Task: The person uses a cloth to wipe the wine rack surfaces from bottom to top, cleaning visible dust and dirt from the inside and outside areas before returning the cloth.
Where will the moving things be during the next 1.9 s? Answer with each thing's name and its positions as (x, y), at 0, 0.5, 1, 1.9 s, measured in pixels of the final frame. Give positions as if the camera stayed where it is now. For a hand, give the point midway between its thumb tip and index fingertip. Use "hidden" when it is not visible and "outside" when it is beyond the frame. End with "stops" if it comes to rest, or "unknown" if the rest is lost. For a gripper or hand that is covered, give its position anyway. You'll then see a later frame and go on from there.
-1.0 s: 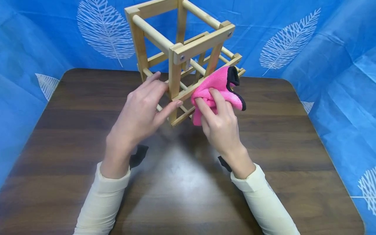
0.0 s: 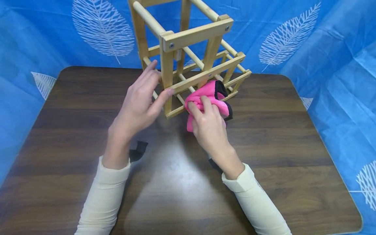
pink cloth with black trim: (208, 103) (186, 117) (229, 129) hidden
left hand: (172, 84) (169, 82) (141, 65) unknown
right hand: (193, 110) (176, 127) (221, 130) unknown

